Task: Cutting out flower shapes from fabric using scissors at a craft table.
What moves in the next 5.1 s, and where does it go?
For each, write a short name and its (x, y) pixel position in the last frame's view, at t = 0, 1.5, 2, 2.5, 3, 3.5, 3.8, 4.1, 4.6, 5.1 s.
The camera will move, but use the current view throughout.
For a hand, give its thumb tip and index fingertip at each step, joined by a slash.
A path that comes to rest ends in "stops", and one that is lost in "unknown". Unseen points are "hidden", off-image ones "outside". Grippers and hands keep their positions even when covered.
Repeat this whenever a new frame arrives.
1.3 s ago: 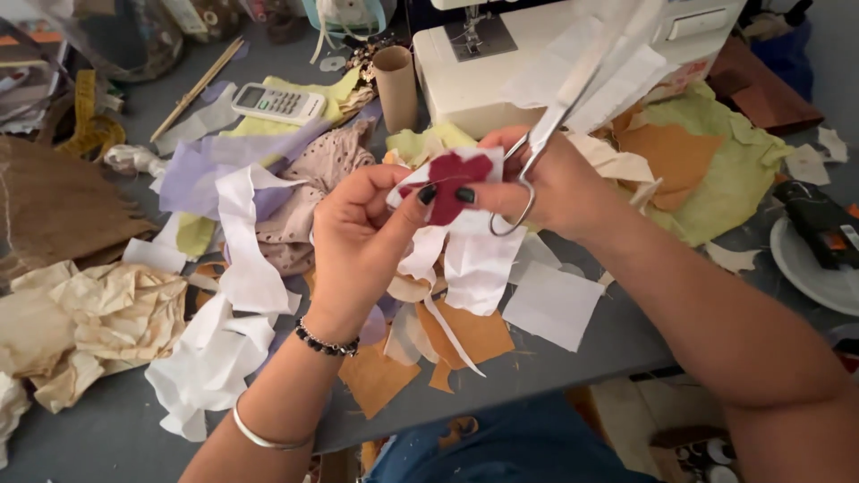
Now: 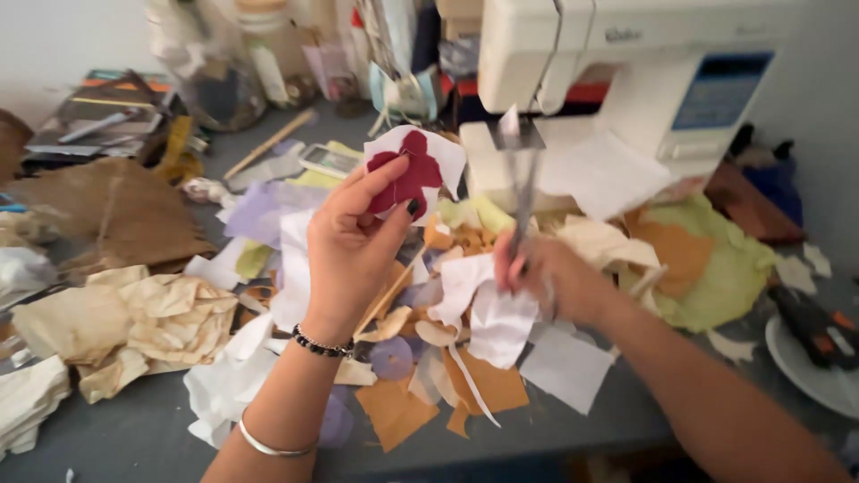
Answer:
burgundy flower template on white fabric: (409, 174) (427, 189) (428, 189) (426, 187) (423, 182) (424, 183) (436, 191) (434, 188) (465, 218) (488, 253)
large silver scissors: (521, 215) (473, 266) (477, 266) (474, 263) (470, 259) (471, 261) (474, 259) (475, 258) (545, 231) (579, 201)
left hand: (405, 210)/(402, 166) (440, 226)/(408, 175) (445, 226)/(412, 175) (442, 225)/(408, 173) (436, 223)/(413, 169) (434, 225)/(413, 168) (443, 233)/(426, 175) (443, 232)/(424, 175) (467, 253)/(454, 202) (480, 268)/(440, 210)
right hand: (496, 280)/(505, 285) (463, 319)/(474, 335) (469, 321)/(480, 330) (466, 313)/(484, 331) (465, 319)/(490, 333) (464, 322)/(493, 337) (467, 319)/(491, 334) (467, 317)/(489, 335) (502, 246)/(481, 251) (507, 257)/(510, 245)

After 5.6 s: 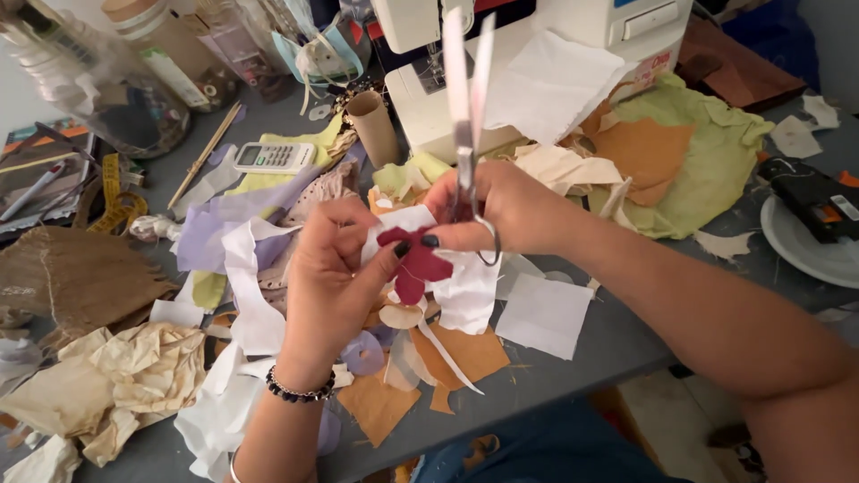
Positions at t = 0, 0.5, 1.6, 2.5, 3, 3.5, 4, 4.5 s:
burgundy flower template on white fabric: (409, 254) (418, 250) (355, 230) (369, 225) (376, 224) (375, 224) (372, 224) (357, 227)
large silver scissors: (467, 153) (488, 145) (433, 239) (403, 254) (410, 253) stops
left hand: (404, 252)/(378, 222) (400, 258)/(409, 230) (341, 243)/(330, 201) (356, 242)/(343, 207) (363, 247)/(351, 211) (360, 244)/(347, 210) (357, 244)/(344, 210) (342, 246)/(337, 211)
right hand: (428, 243)/(428, 224) (429, 220)/(434, 206) (440, 304)/(438, 273) (408, 316)/(421, 316) (398, 306)/(435, 322) (404, 297)/(439, 321) (405, 298)/(431, 319) (410, 290)/(431, 306)

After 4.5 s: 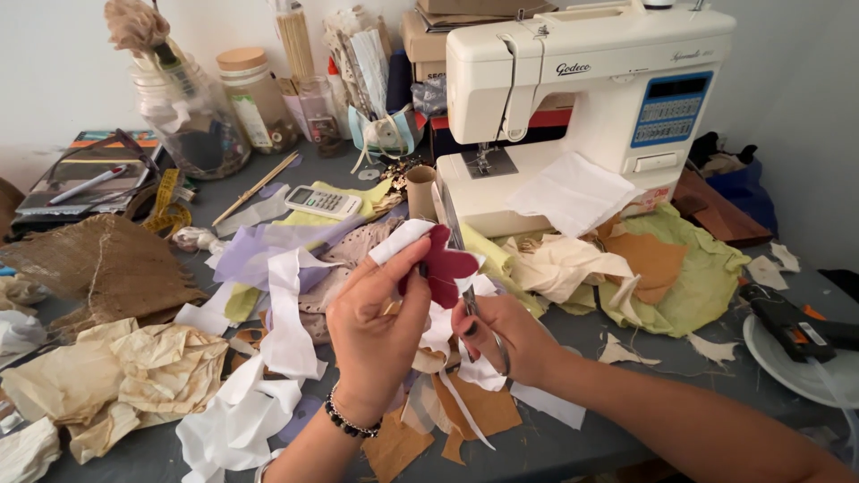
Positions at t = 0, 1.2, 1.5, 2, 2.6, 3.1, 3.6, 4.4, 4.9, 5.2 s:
burgundy flower template on white fabric: (435, 259) (438, 259) (438, 260) (437, 259) (442, 272) (444, 326) (443, 266) (405, 178) (434, 177) (459, 189)
large silver scissors: (467, 291) (467, 290) (467, 291) (467, 290) (511, 234) (509, 249) (532, 235) (497, 242) (482, 274) (503, 268)
left hand: (417, 272)/(425, 243) (417, 272)/(426, 242) (419, 272)/(430, 246) (418, 271)/(427, 243) (424, 284)/(435, 255) (432, 323)/(447, 294) (445, 288)/(437, 250) (408, 196)/(412, 176) (440, 199)/(438, 179) (465, 211)/(458, 191)
right hand: (464, 320)/(466, 345) (457, 316)/(480, 349) (459, 318)/(475, 349) (468, 319)/(472, 347) (490, 266)/(481, 280) (466, 316)/(464, 313) (477, 268)/(471, 263) (475, 286)/(460, 306) (487, 334)/(463, 353) (500, 316)/(476, 336)

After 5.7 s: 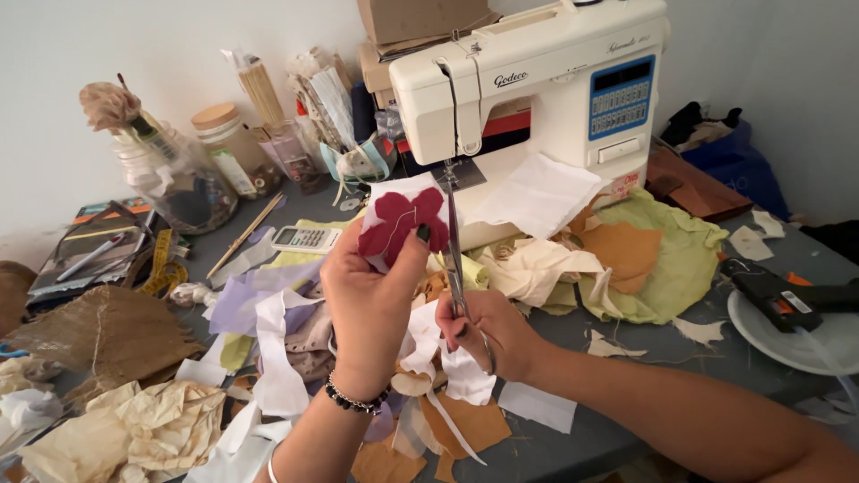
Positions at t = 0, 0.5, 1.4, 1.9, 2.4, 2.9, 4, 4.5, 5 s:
burgundy flower template on white fabric: (404, 219) (389, 215) (392, 218) (382, 221) (392, 229) (391, 227) (422, 240) (441, 260) (398, 246)
large silver scissors: (455, 274) (453, 268) (454, 267) (449, 267) (450, 278) (454, 275) (492, 271) (551, 225) (540, 225)
left hand: (416, 238)/(410, 236) (412, 232)/(407, 235) (402, 240)/(396, 237) (392, 245)/(388, 241) (400, 255)/(399, 246) (401, 256)/(399, 247) (433, 255)/(431, 230) (462, 273)/(454, 260) (398, 233)/(400, 237)
right hand: (446, 322)/(450, 345) (440, 317)/(456, 334) (445, 325)/(463, 335) (439, 329)/(465, 336) (443, 344)/(462, 337) (444, 340)/(467, 331) (448, 276)/(443, 282) (457, 260)/(458, 262) (471, 238)/(477, 235)

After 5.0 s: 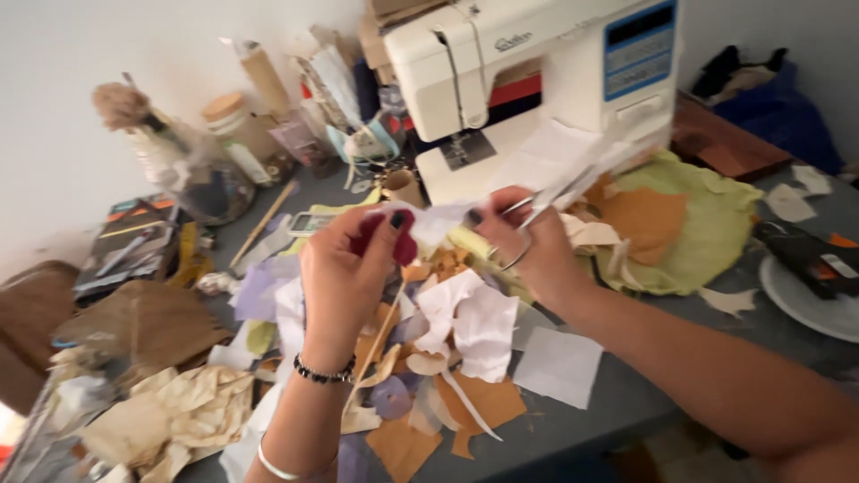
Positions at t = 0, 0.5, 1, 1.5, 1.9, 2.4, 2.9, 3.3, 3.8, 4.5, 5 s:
burgundy flower template on white fabric: (400, 229) (332, 232) (351, 255) (441, 374) (486, 392) (497, 399) (498, 405) (501, 410) (498, 409) (486, 430) (478, 448)
large silver scissors: (548, 199) (424, 289) (484, 291) (553, 481) (562, 465) (541, 444) (532, 445) (531, 446) (529, 444) (538, 455) (539, 471)
left hand: (398, 217)/(401, 221) (334, 211)/(342, 218) (350, 248)/(350, 260) (444, 364)/(456, 362) (489, 379)/(483, 371) (495, 390)/(491, 384) (492, 394)/(494, 392) (495, 402)/(496, 399) (491, 399)/(496, 398) (486, 414)/(491, 414) (484, 435)/(491, 427)
right hand: (476, 217)/(482, 214) (447, 343)/(471, 373) (527, 311)/(489, 389) outside outside (572, 478)/outside outside outside outside outside outside

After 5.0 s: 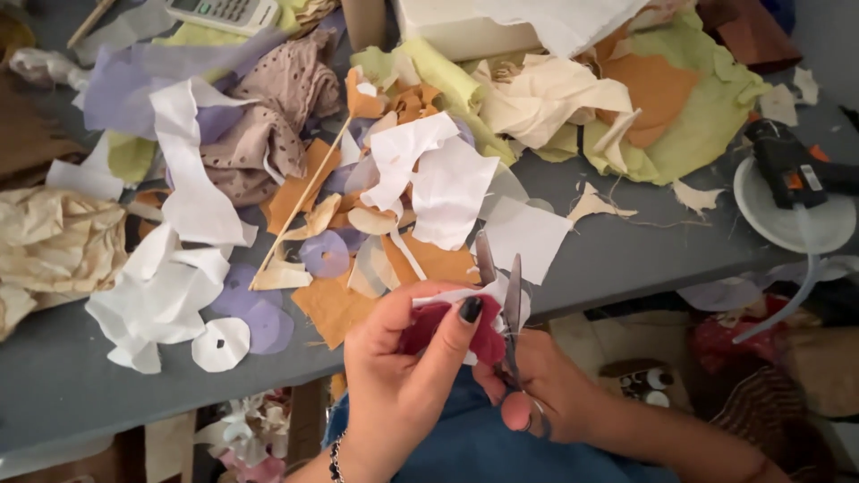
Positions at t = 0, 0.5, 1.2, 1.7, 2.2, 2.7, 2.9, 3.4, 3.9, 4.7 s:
burgundy flower template on white fabric: (455, 323) (441, 325) (446, 321) (436, 328) (428, 331) (422, 335) (433, 341) (440, 331) (476, 341) (441, 310)
large silver scissors: (509, 346) (504, 351) (504, 350) (502, 355) (502, 357) (503, 370) (499, 374) (642, 279) (562, 282) (561, 258)
left hand: (467, 311)/(471, 302) (461, 314)/(467, 314) (446, 330)/(431, 360) (437, 332)/(424, 356) (433, 336)/(411, 281) (429, 338)/(429, 252) (431, 339)/(451, 212) (411, 326)/(472, 217) (412, 346)/(498, 252) (414, 348)/(453, 334)
right hand: (530, 409)/(503, 401) (516, 419)/(509, 403) (516, 430)/(507, 403) (508, 432)/(515, 406) (509, 438)/(520, 405) (511, 454)/(509, 407) (508, 464)/(510, 408) (543, 368)/(524, 330) (481, 348)/(480, 333) (473, 335)/(464, 315)

